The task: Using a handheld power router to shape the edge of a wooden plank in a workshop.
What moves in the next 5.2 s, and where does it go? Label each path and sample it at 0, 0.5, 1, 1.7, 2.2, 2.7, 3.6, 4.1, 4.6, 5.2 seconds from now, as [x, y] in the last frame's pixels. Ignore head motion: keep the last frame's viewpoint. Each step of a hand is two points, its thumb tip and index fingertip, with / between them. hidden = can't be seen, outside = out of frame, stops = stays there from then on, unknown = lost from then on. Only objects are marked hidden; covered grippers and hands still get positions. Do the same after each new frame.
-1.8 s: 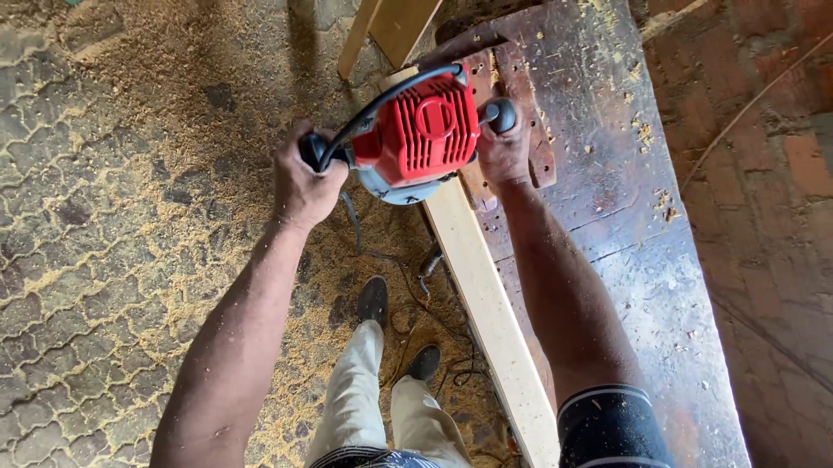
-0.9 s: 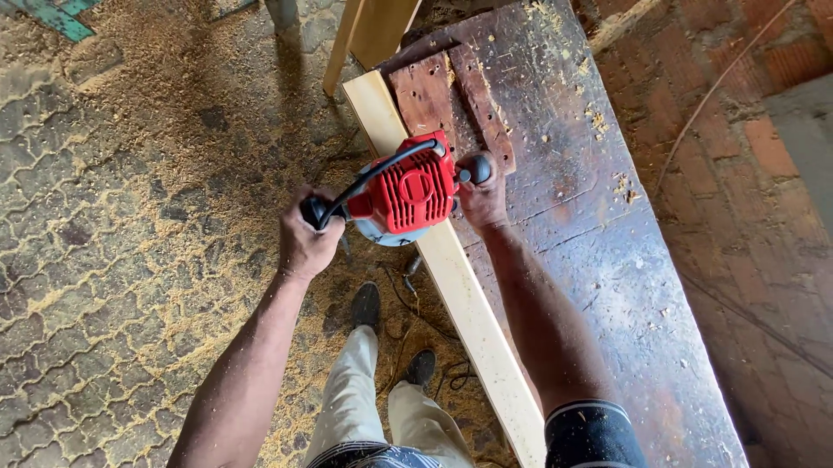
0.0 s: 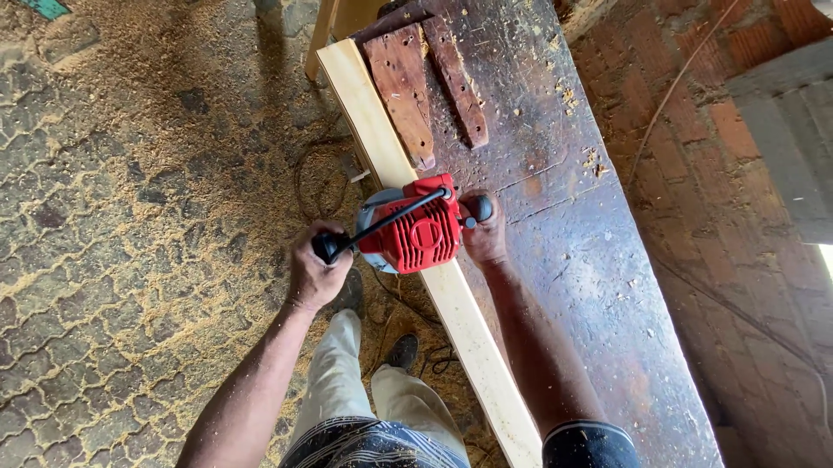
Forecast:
red handheld power router: [410, 227] [428, 276] [439, 301] [465, 398] [493, 453] outside outside outside outside outside
left hand: [344, 248]/[340, 239] [368, 297]/[363, 290] [379, 322]/[376, 312] [402, 424]/[395, 415] outside outside outside outside outside outside
right hand: [458, 207]/[465, 202] [479, 250]/[482, 246] [486, 278]/[489, 273] [515, 363]/[518, 358] [533, 420]/[545, 413] outside outside outside outside outside

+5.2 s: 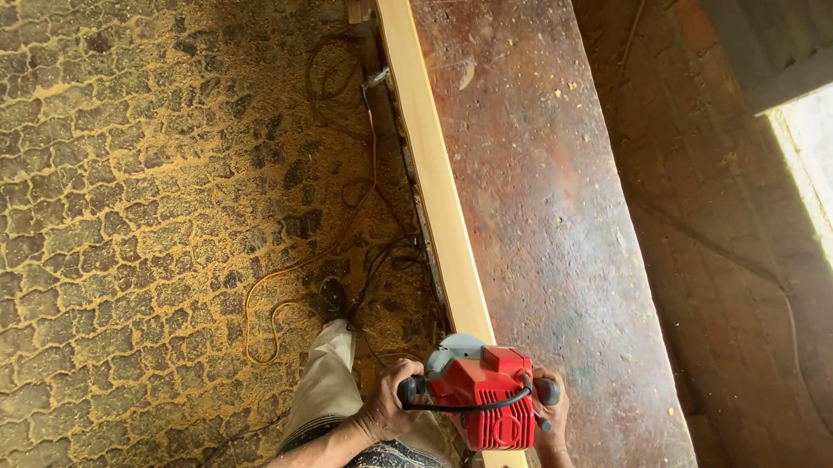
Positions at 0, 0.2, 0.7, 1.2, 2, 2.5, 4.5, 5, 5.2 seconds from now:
red handheld power router: [479, 393] [474, 354] [468, 241] [437, 128] [398, 19] outside outside outside outside
left hand: [426, 396]/[421, 374] [422, 353]/[415, 337] [414, 233]/[404, 212] [381, 130]/[374, 113] [347, 27]/[345, 19] outside unknown
right hand: [524, 383]/[533, 376] [519, 347]/[527, 342] [512, 244]/[522, 235] [477, 134]/[486, 125] [442, 12]/[445, 11] outside outside outside outside

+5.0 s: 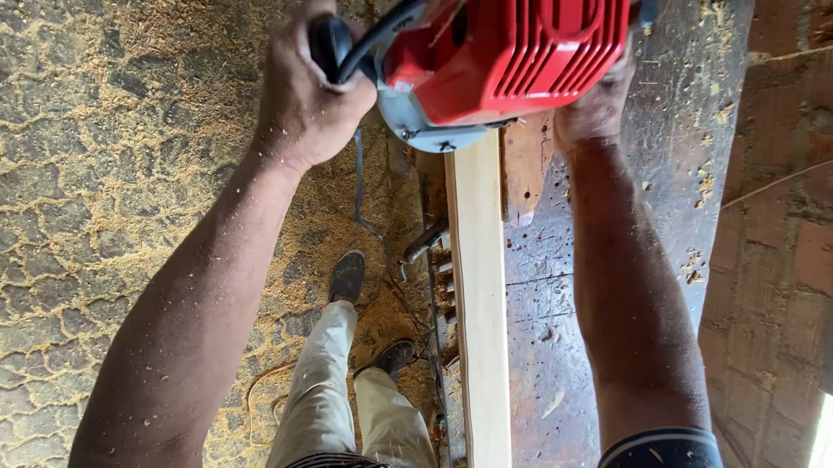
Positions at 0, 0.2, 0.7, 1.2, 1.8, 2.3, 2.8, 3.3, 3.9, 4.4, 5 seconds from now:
red handheld power router: [495, 62] [483, 96] [465, 235] [450, 340] [457, 415] [487, 206] [462, 4] [469, 6] [454, 171] [392, 429] outside
left hand: [358, 63]/[354, 61] [359, 112]/[344, 111] [350, 257]/[343, 256] [370, 354]/[366, 356] [386, 444]/[379, 437] [381, 210]/[378, 213] unknown
right hand: [565, 53]/[577, 32] [561, 92]/[580, 65] [540, 213]/[560, 195] [513, 317]/[525, 306] [518, 397]/[528, 368] [584, 200]/[571, 175] outside outside [532, 163]/[540, 156] [479, 402]/[490, 392] outside

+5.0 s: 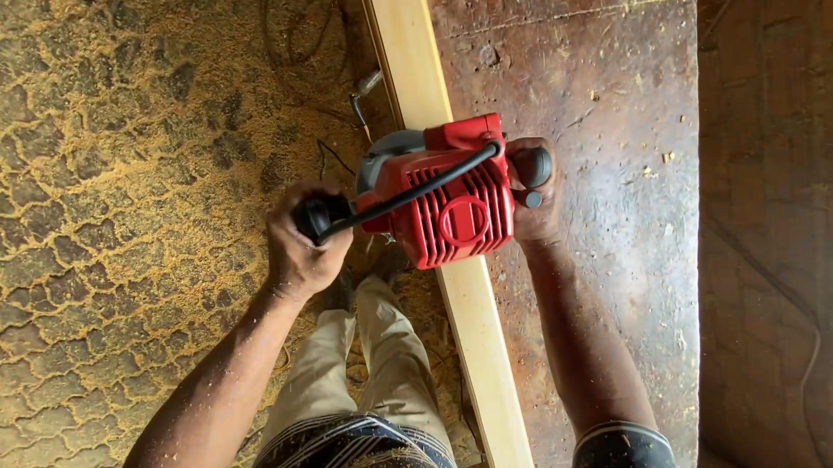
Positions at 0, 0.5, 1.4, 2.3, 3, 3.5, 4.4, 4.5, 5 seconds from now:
red handheld power router: [437, 195] [454, 277] [478, 367] [464, 453] outside outside outside outside outside
left hand: [344, 213]/[338, 196] [372, 298]/[361, 281] [400, 382]/[392, 367] outside/[389, 449] outside outside outside outside outside
right hand: [501, 161]/[509, 153] [514, 247]/[525, 229] [534, 348]/[542, 313] [512, 410]/[526, 404] outside outside outside outside outside

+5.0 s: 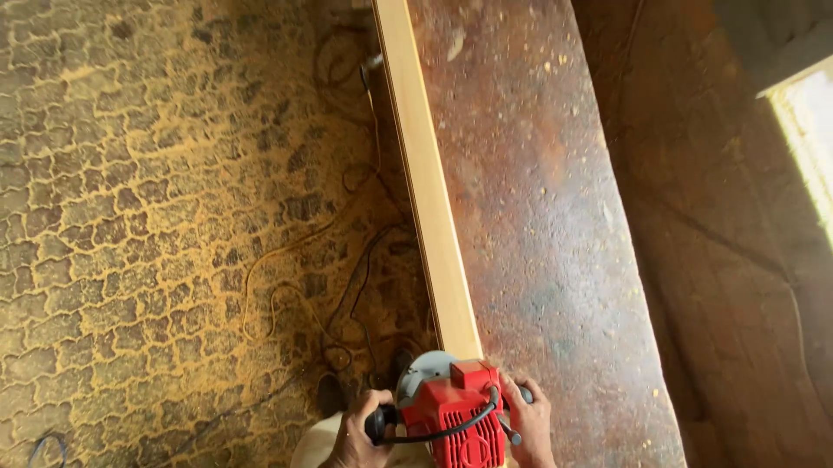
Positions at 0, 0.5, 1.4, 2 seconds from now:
red handheld power router: [449, 409] [441, 386] outside outside
left hand: [400, 426]/[394, 399] [375, 417]/[370, 402] outside outside
right hand: [507, 381]/[506, 384] [488, 398]/[491, 381] outside outside

